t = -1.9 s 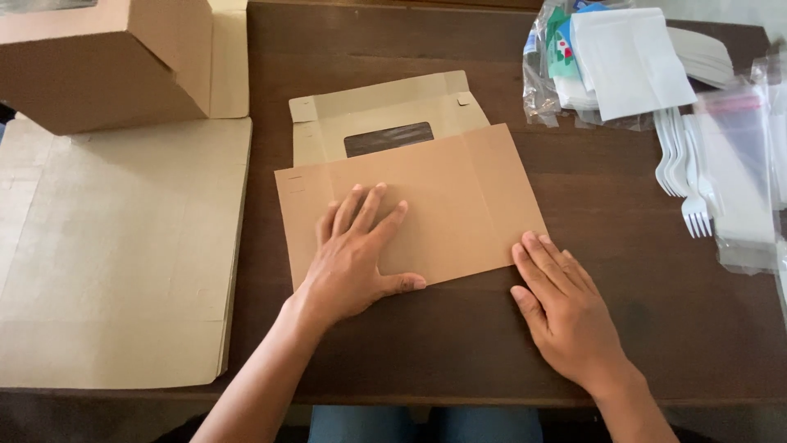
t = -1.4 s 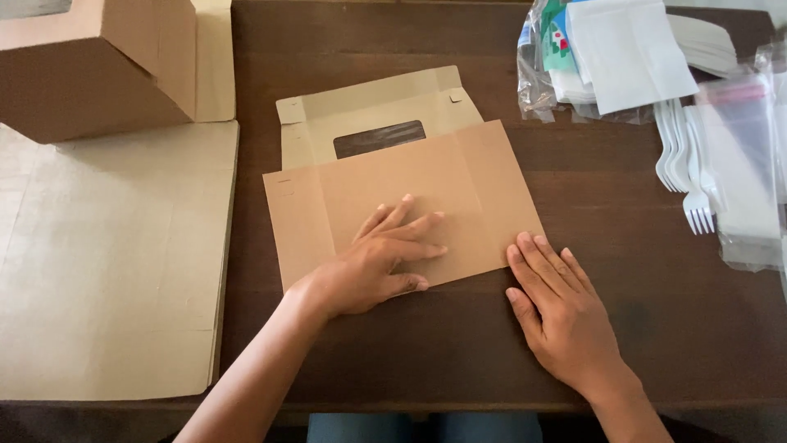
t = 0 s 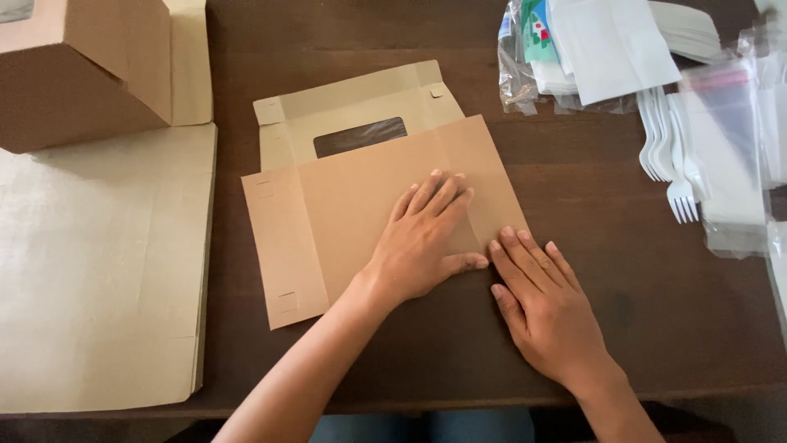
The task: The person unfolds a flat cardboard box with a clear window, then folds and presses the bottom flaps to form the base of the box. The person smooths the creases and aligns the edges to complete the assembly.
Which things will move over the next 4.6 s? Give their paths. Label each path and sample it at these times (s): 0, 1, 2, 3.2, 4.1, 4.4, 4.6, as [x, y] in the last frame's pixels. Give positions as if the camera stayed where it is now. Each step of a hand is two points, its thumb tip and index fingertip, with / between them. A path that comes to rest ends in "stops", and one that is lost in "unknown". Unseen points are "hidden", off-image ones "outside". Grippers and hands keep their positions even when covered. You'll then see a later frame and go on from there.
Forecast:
flat brown cardboard box with window: [379, 197] [374, 198] [364, 199] stops
left hand: [486, 261]/[470, 197] [389, 292]/[385, 235] [295, 309]/[302, 272] stops
right hand: [498, 289]/[490, 245] [499, 291]/[488, 250] [441, 305]/[436, 274] [349, 335]/[342, 305] [476, 287]/[468, 267] [464, 283]/[463, 268] [458, 287]/[457, 269]

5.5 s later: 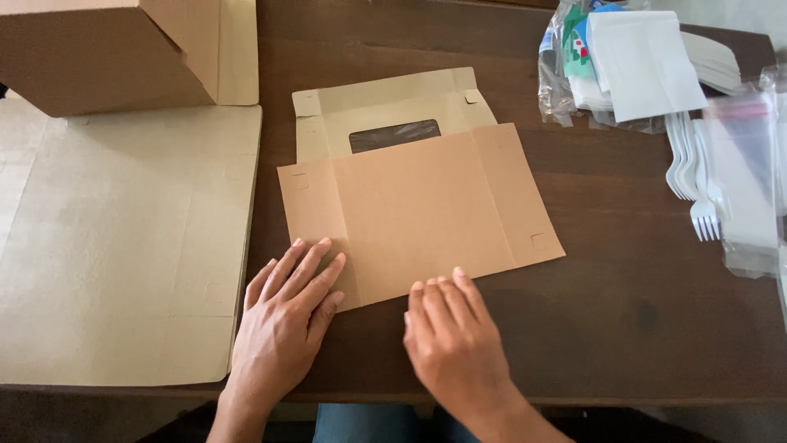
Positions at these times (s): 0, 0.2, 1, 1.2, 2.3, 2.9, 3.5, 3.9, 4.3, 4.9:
left hand: [337, 297]/[343, 260] [337, 298]/[342, 261] [339, 298]/[342, 262] [346, 301]/[342, 262] [381, 297]/[384, 231] [434, 284]/[432, 221] [491, 268]/[484, 203] [520, 257]/[500, 195] [478, 275]/[467, 210] [390, 298]/[394, 253]
right hand: [407, 313]/[412, 288] [385, 326]/[388, 297] [385, 328]/[377, 300] [427, 308]/[418, 286] [510, 283]/[499, 260] [508, 283]/[498, 260] [517, 284]/[516, 243] [519, 284]/[527, 238] [517, 281]/[512, 248] [516, 281]/[510, 251]

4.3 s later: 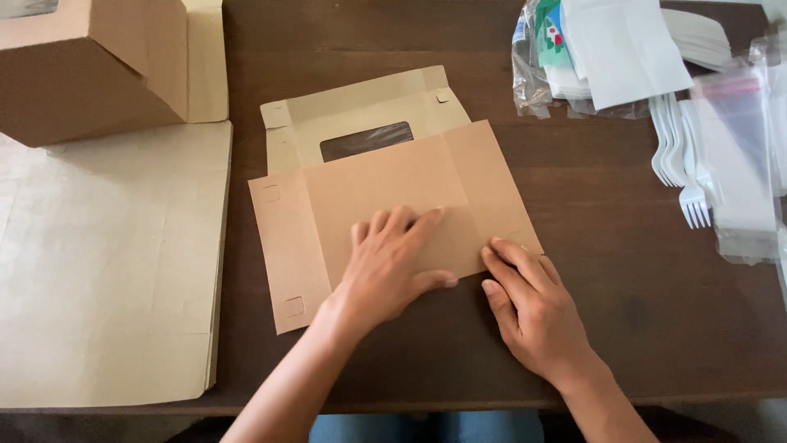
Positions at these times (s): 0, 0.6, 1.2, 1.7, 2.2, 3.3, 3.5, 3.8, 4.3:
left hand: [455, 279]/[441, 213] [364, 307]/[368, 261] [313, 317]/[325, 288] [294, 316]/[319, 282] [282, 319]/[315, 281] [328, 316]/[326, 277] [354, 307]/[351, 269] [414, 287]/[416, 241] [493, 260]/[485, 211]
right hand: [491, 284]/[486, 250] [490, 284]/[483, 253] [467, 291]/[462, 267] [356, 328]/[356, 303] [317, 355]/[314, 322] [512, 286]/[502, 264] stops

